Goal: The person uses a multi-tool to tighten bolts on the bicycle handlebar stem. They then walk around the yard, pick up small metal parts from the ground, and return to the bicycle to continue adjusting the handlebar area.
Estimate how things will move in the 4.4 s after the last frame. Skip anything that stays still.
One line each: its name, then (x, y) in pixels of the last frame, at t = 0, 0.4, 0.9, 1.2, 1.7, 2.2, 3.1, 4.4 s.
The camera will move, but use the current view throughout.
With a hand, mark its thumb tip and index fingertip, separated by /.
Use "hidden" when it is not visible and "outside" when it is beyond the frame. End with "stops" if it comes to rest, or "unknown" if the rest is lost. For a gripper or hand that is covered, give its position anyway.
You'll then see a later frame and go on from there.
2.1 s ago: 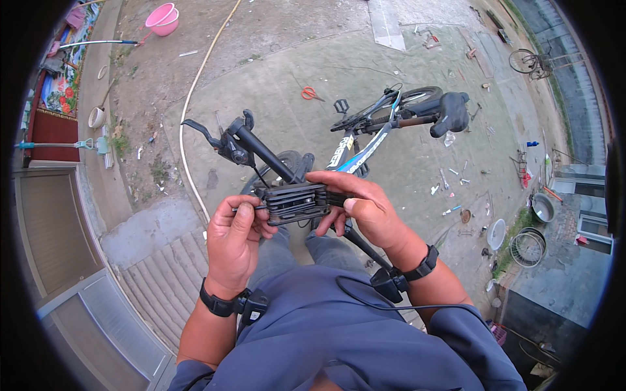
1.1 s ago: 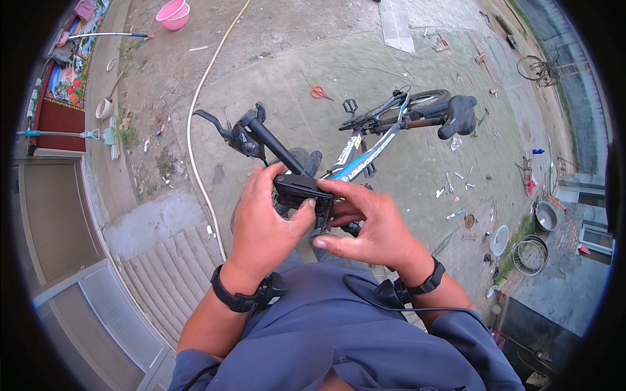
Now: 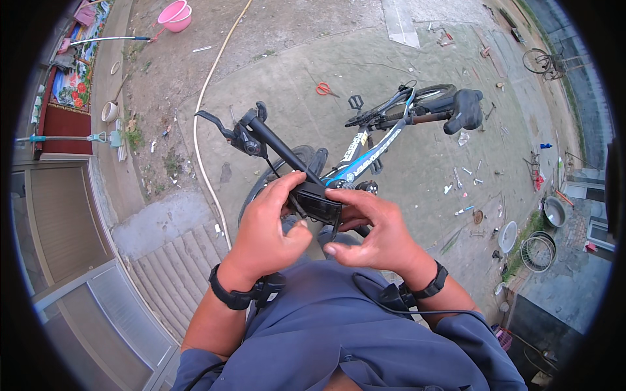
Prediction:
black folding multi-tool: (316, 205) (321, 206) (336, 208) (340, 201) (322, 203) (323, 126) (298, 106) (294, 94)
blue, white and black bicycle: (368, 156) (368, 156) (368, 156) (368, 156) (368, 156) (368, 156) (347, 158) (346, 152)
left hand: (300, 222)/(299, 178) (282, 225)/(300, 186) (301, 234)/(313, 194) (308, 233)/(302, 191) (301, 216)/(292, 195) (242, 176)/(247, 166) (237, 165)/(240, 162) (242, 164)/(239, 162)
right hand: (329, 249)/(328, 191) (337, 237)/(339, 191) (326, 228)/(333, 190) (329, 225)/(337, 184) (310, 227)/(321, 185) (310, 128)/(311, 118) (289, 111)/(291, 95) (304, 106)/(271, 73)

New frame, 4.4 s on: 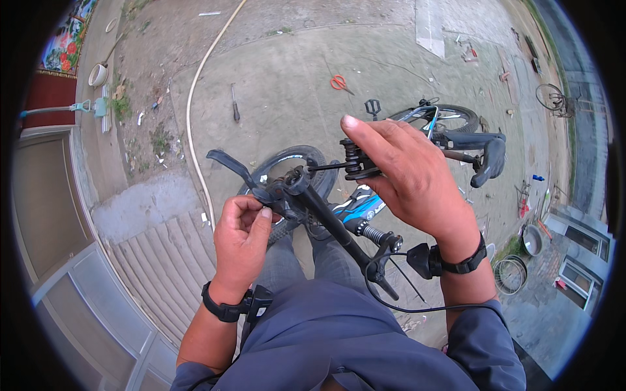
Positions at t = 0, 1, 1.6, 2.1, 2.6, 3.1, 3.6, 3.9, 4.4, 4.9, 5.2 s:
black folding multi-tool: (364, 159) (368, 120) (358, 122) (364, 150) (373, 182) (373, 151) (357, 121) (365, 131) (424, 131) (380, 234) (363, 244)
left hand: (265, 211)/(260, 206) (364, 96)/(355, 106) (365, 109)/(368, 103) (359, 178)/(360, 114) (350, 175)/(363, 120) (349, 185)/(357, 131) (324, 175)/(326, 125) (250, 215)/(236, 196) (261, 220)/(243, 194) (289, 196)/(288, 167) (294, 200)/(290, 176)
right hand: (368, 170)/(342, 123) (360, 153)/(338, 141) (356, 164)/(349, 147) (364, 192)/(379, 119) (398, 194)/(379, 169) (406, 173)/(396, 117) (342, 131)/(357, 96) (359, 165)/(346, 82) (419, 167)/(418, 59) (364, 247)/(359, 221) (342, 249)/(352, 230)

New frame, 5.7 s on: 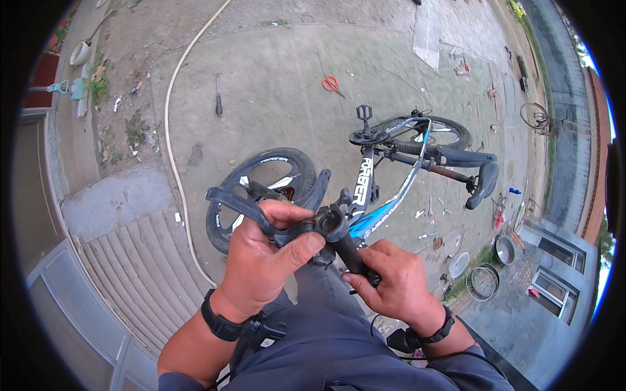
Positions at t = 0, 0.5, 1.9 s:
blue, white and black bicycle: (372, 211) (373, 211) (386, 219)
left hand: (318, 241)/(306, 214) (324, 239)/(311, 212) (282, 241)/(265, 220)
right hand: (348, 277)/(359, 259) (349, 277)/(358, 256) (335, 280)/(348, 269)

